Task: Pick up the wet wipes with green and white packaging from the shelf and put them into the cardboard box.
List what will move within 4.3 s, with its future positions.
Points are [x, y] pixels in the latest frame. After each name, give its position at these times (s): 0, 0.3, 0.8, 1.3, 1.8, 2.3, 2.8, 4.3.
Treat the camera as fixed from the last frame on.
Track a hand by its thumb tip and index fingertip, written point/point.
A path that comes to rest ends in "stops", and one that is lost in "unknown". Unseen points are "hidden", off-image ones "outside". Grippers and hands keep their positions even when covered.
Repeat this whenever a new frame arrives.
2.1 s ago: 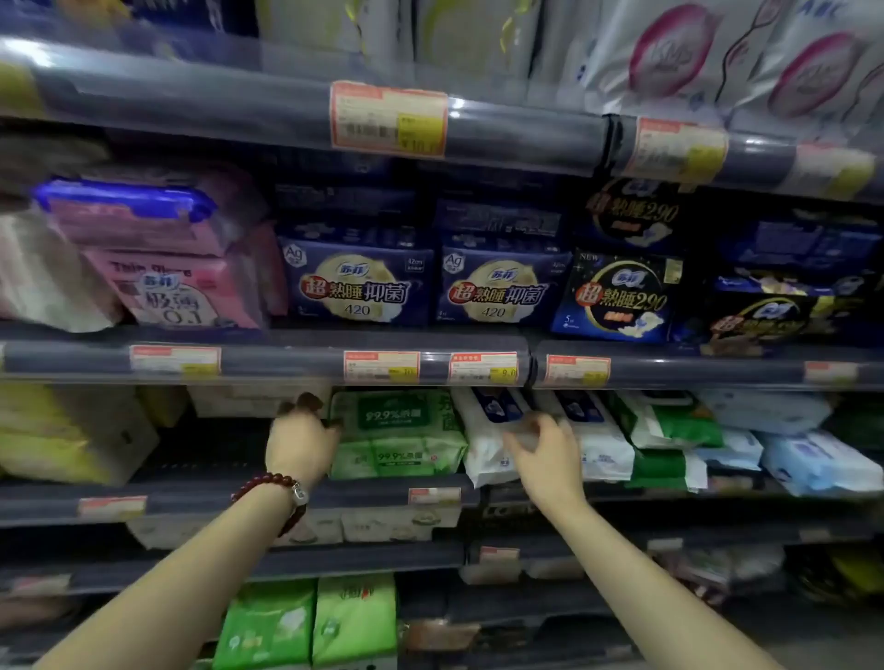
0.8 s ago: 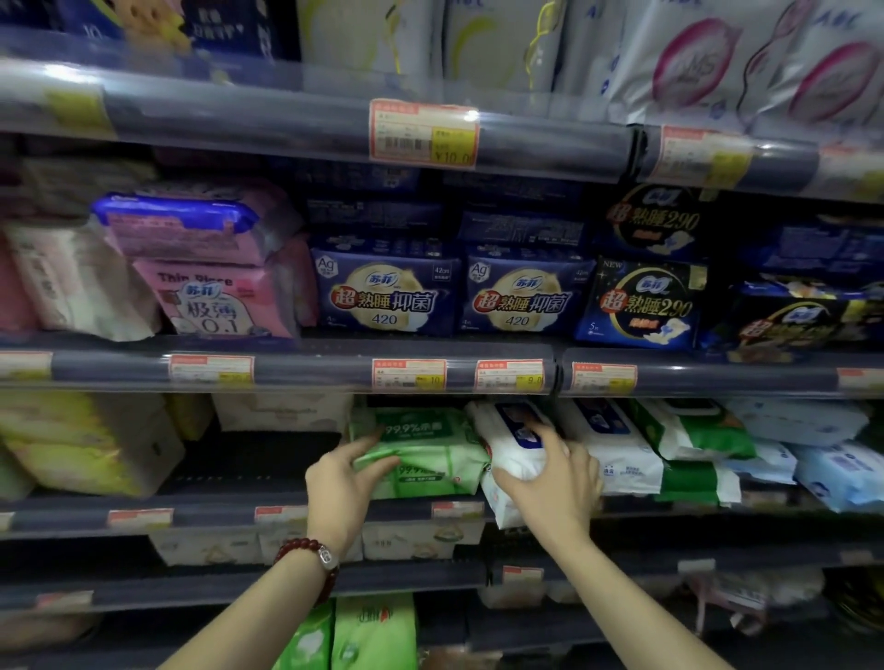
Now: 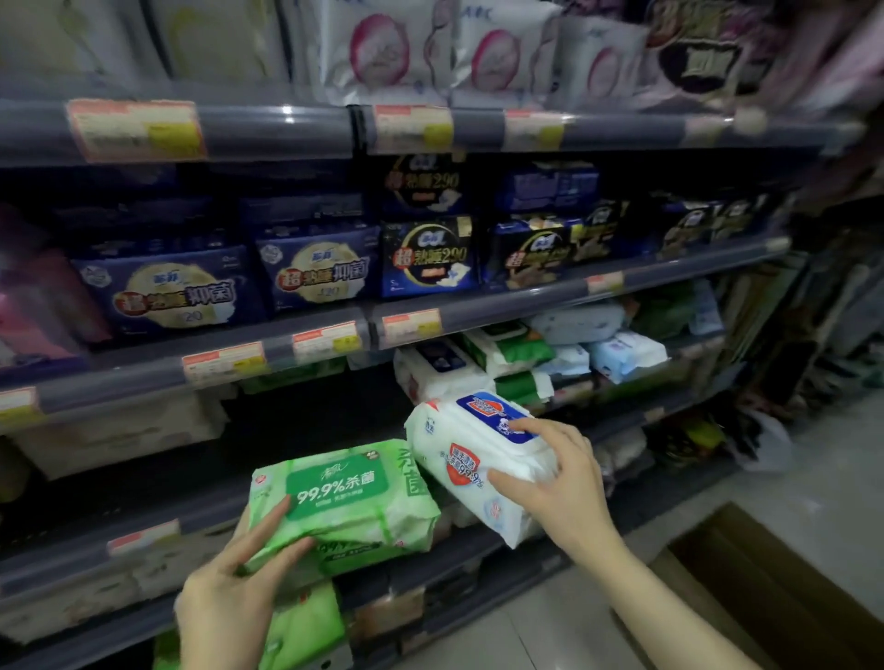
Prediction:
light green wet wipes pack: [345, 503] [490, 454] [757, 449] [833, 492] [776, 556] [731, 584] [693, 591] [767, 516]
white wet wipes pack with blue lid: [479, 459] [618, 424] outside outside [831, 620] [767, 640] [739, 636] [798, 534]
left hand: [325, 544]/[298, 496] [464, 491]/[453, 444] [730, 460]/[727, 421] [828, 489]/[827, 469] [775, 556]/[777, 541] [733, 571]/[728, 565] [696, 582]/[692, 576] [805, 477]/[803, 472]
right hand: [492, 484]/[505, 428] [618, 447]/[638, 399] [873, 504]/outside outside [818, 605]/[852, 615] [768, 623]/[786, 636] [729, 621]/[752, 639] [818, 498]/[819, 498]

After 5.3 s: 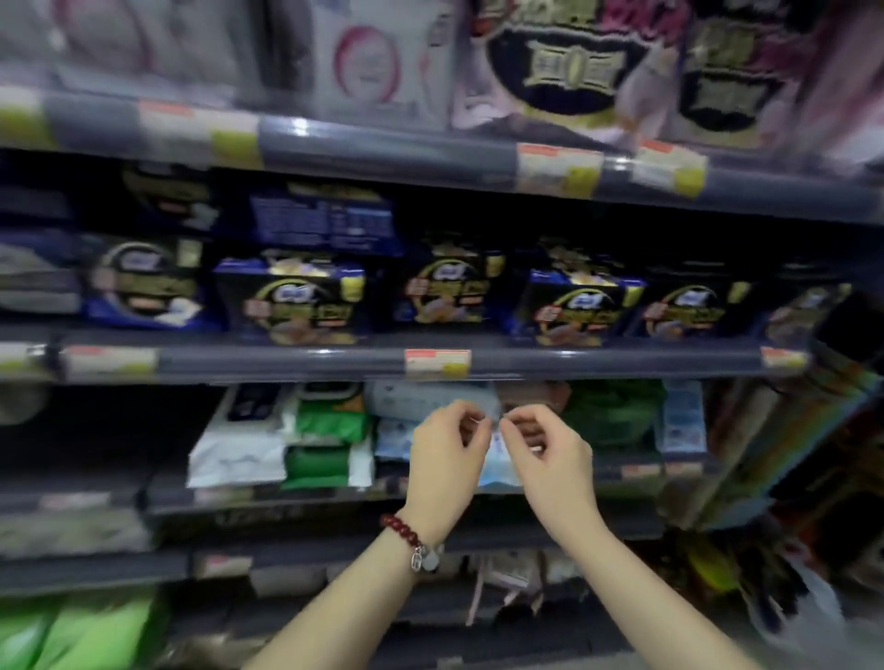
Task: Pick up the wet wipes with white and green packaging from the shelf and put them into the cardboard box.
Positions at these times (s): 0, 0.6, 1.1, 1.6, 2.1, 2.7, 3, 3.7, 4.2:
white wet wipes pack with blue lid: [245, 434] [245, 434] [245, 434] [247, 432] [240, 427] [218, 437] [214, 435] [191, 462] [257, 505]
dark green and white wet wipes pack: [329, 413] [329, 413] [329, 413] [330, 418] [324, 416] [313, 429] [313, 420] [313, 461] [411, 532]
left hand: [487, 418]/[486, 423] [204, 426]/[209, 432] [258, 418]/[223, 409] [286, 435]/[224, 397] [283, 430]/[216, 396] [252, 456]/[205, 418] [250, 441]/[199, 412] [222, 482]/[180, 433] [280, 544]/[240, 456]
right hand: [504, 424]/[501, 427] [310, 419]/[315, 421] [278, 413]/[349, 403] [298, 426]/[349, 411] [280, 415]/[352, 407] [287, 451]/[336, 419] [245, 418]/[337, 401] [272, 494]/[332, 443] [371, 563]/[439, 524]

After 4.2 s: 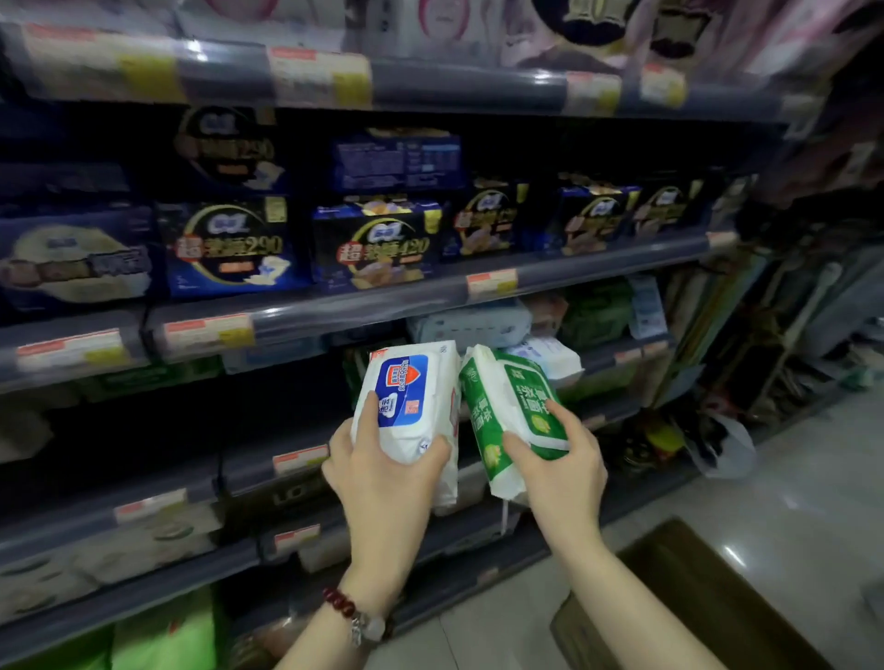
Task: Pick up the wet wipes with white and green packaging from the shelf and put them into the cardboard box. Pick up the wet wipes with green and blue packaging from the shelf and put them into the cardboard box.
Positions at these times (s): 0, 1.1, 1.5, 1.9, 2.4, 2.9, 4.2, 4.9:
white wet wipes pack with blue lid: [410, 414] [808, 522] [760, 622] [740, 669] outside outside outside outside
dark green and white wet wipes pack: [515, 417] [880, 604] outside outside outside outside outside outside
left hand: [442, 437]/[374, 383] [824, 545]/[794, 494] [770, 645]/[753, 599] outside/[730, 647] outside/[709, 662] outside [718, 353]/[709, 350] [488, 346]/[476, 343]
right hand: [504, 441]/[542, 401] [859, 606]/outside outside outside outside outside [733, 370]/[733, 362] [514, 332]/[510, 319]

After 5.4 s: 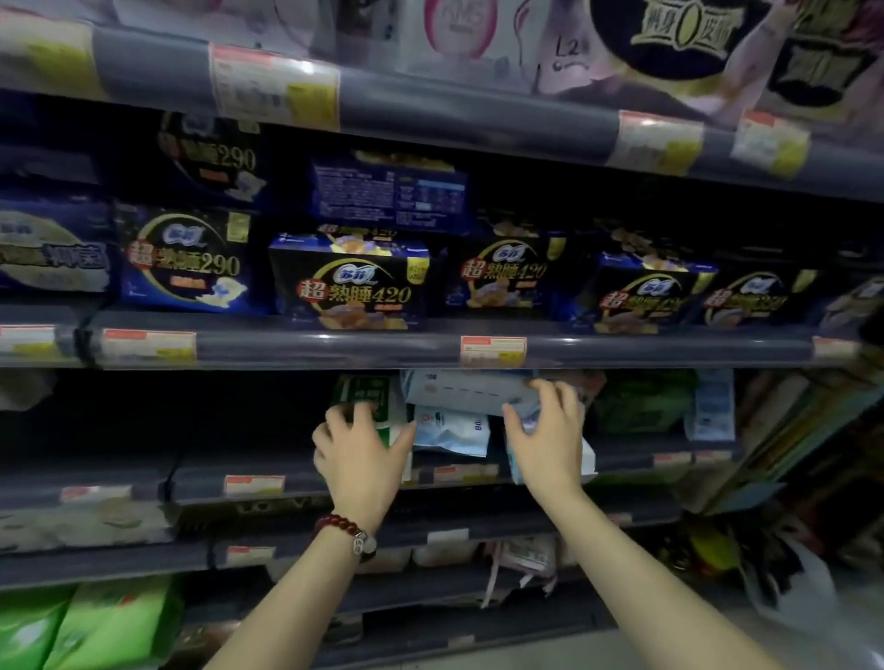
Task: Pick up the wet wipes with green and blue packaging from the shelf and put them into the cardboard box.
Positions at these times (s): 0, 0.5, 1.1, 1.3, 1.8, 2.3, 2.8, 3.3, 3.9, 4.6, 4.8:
dark green and white wet wipes pack: [370, 412] [370, 412] [370, 416] [369, 420] [365, 426] [360, 446] [448, 477] [670, 545] outside outside outside
blue wet wipes pack with printed back: [470, 391] [460, 394] [457, 399] [460, 405] [468, 413] [490, 422] [598, 495] outside outside outside outside
left hand: [412, 420]/[366, 407] [423, 447]/[362, 416] [408, 451]/[364, 414] [403, 457]/[359, 417] [394, 445]/[329, 417] [379, 481]/[307, 432] [474, 541]/[404, 464] [717, 606]/[643, 503] outside/[799, 662] outside outside
right hand: [506, 404]/[528, 386] [493, 402]/[519, 397] [473, 414]/[515, 383] [465, 429]/[521, 384] [475, 442]/[530, 381] [498, 457]/[555, 404] [609, 542]/[682, 499] outside outside outside outside

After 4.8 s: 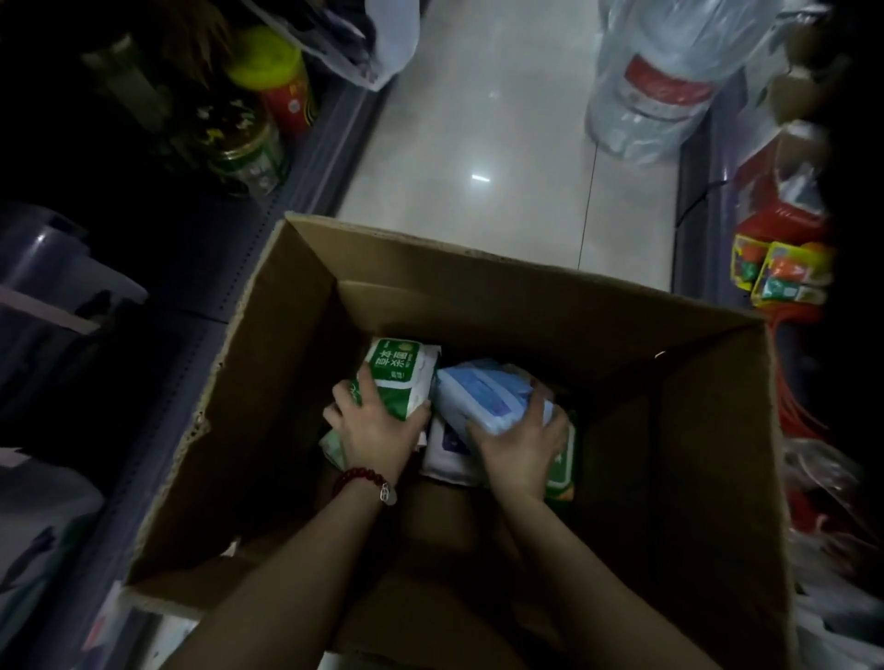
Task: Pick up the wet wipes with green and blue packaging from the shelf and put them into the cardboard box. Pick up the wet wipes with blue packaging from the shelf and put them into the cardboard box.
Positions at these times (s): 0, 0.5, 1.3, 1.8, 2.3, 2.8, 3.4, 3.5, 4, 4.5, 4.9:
dark green and white wet wipes pack: [396, 383] [354, 408] stops
blue wet wipes pack with printed back: [486, 401] [428, 439] stops
left hand: [430, 401]/[363, 367] [415, 373]/[384, 363] unknown
right hand: [470, 421]/[531, 384] [480, 403]/[486, 387] unknown

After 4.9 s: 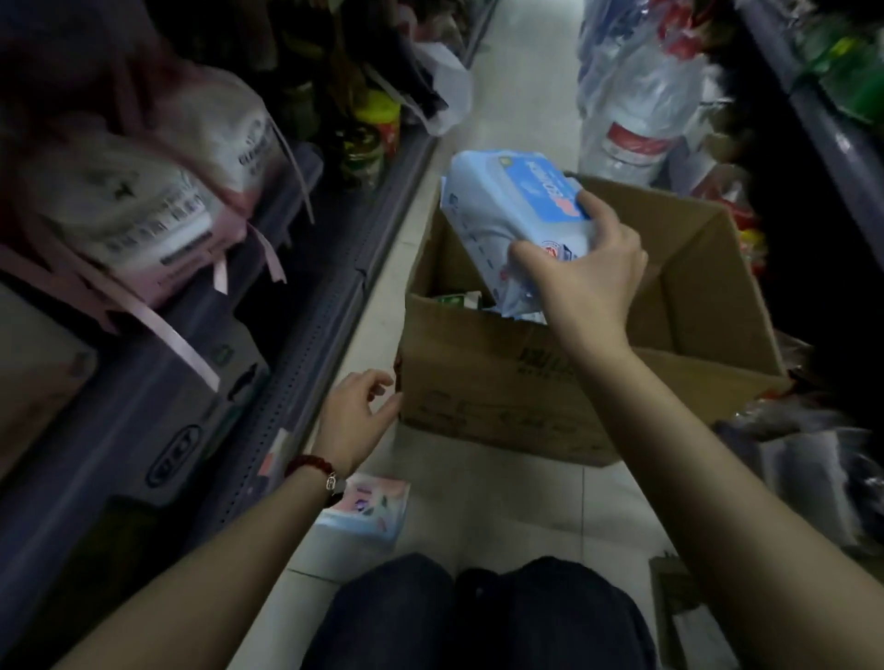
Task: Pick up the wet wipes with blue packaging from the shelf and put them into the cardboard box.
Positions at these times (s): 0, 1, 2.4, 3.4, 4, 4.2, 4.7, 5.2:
light blue wet wipes pack with blue label: [517, 224] [456, 317] [630, 256] [592, 301] [580, 300] [562, 318] [559, 333] [557, 338]
light blue and pink floral wipes pack: [365, 506] [354, 502] [558, 248] [522, 267] [521, 260] [508, 258] [510, 272] [507, 267]
left hand: [401, 391]/[393, 381] [366, 556]/[379, 488] [566, 256]/[527, 196] [533, 276]/[492, 239] [534, 270]/[498, 248] [524, 277]/[500, 270] [512, 259]/[512, 269] [533, 287]/[534, 290]
right hand: [520, 241]/[581, 185] [451, 358]/[512, 286] [636, 257]/[679, 224] [594, 295]/[623, 277] [578, 298]/[608, 282] [554, 321]/[564, 321] [565, 284]/[569, 287] [550, 323]/[578, 320]

